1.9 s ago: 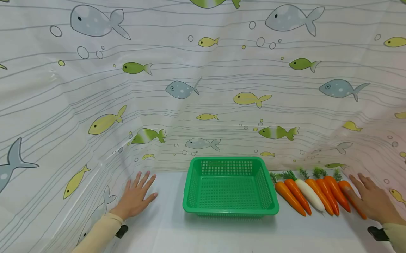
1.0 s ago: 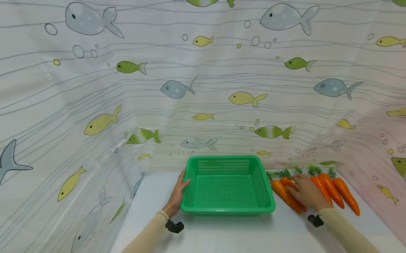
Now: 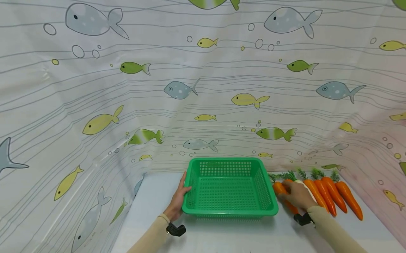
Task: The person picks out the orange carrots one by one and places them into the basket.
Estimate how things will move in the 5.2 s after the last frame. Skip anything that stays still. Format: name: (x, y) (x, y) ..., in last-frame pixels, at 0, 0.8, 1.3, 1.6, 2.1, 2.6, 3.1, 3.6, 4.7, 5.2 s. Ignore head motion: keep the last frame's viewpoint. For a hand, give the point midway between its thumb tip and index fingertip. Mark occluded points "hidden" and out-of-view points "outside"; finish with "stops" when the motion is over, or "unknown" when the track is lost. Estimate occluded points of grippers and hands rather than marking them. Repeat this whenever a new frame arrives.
orange carrot with green top: (285, 196) (296, 183) (291, 170) (277, 168) (263, 168) (245, 173) (234, 181) (225, 190) (213, 195) (209, 196)
right hand: (279, 190) (296, 174) (291, 163) (278, 160) (259, 164) (241, 167) (231, 174) (223, 180) (213, 189) (208, 190)

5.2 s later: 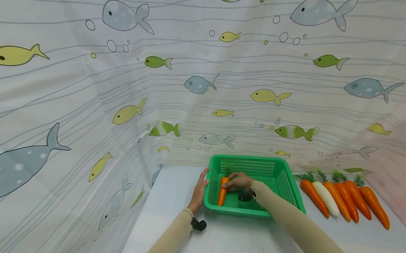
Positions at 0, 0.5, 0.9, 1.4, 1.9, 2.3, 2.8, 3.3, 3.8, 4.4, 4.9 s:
right hand: (222, 185) (220, 184) (220, 184) (219, 184) (220, 184) (219, 184) (221, 183) (224, 184) (232, 183) (244, 177) (278, 158)

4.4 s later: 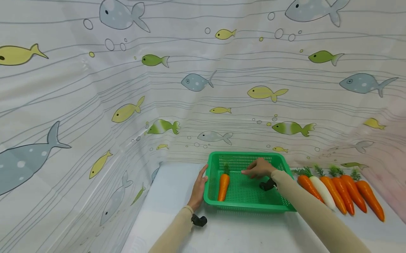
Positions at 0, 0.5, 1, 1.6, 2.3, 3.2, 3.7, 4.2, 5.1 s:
orange carrot with green top: (311, 190) (311, 190) (311, 190) (312, 193) (311, 193) (303, 187) (302, 179) (296, 171) (274, 172)
right hand: (242, 173) (275, 154) (300, 174) (299, 181) (299, 182) (299, 175) (300, 166) (294, 158) (269, 160)

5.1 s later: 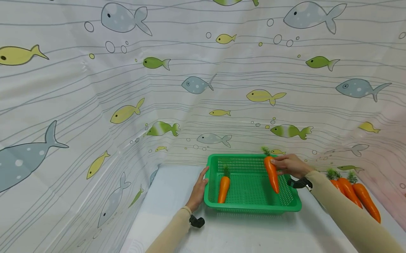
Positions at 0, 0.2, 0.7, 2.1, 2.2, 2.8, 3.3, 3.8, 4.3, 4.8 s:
orange carrot with green top: (272, 174) (267, 174) (254, 179) (233, 188) stops
right hand: (267, 162) (263, 163) (250, 168) (230, 181) (229, 181) (227, 183) (227, 182) (229, 182) (229, 183) (232, 182)

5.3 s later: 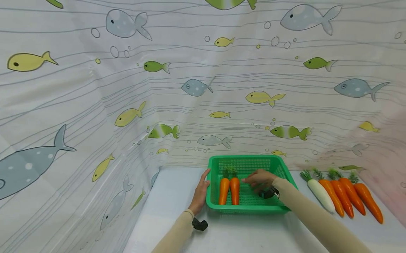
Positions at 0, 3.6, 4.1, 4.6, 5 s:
orange carrot with green top: (332, 197) hidden (331, 188) (323, 181) (313, 177)

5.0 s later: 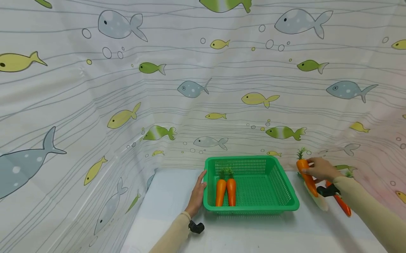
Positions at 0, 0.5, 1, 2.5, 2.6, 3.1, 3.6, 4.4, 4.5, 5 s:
orange carrot with green top: (308, 177) (294, 175) (280, 175) (250, 190) (250, 190) (245, 190) (241, 191) stops
right hand: (303, 168) (290, 165) (276, 165) (248, 185) (247, 184) (242, 185) (237, 188) stops

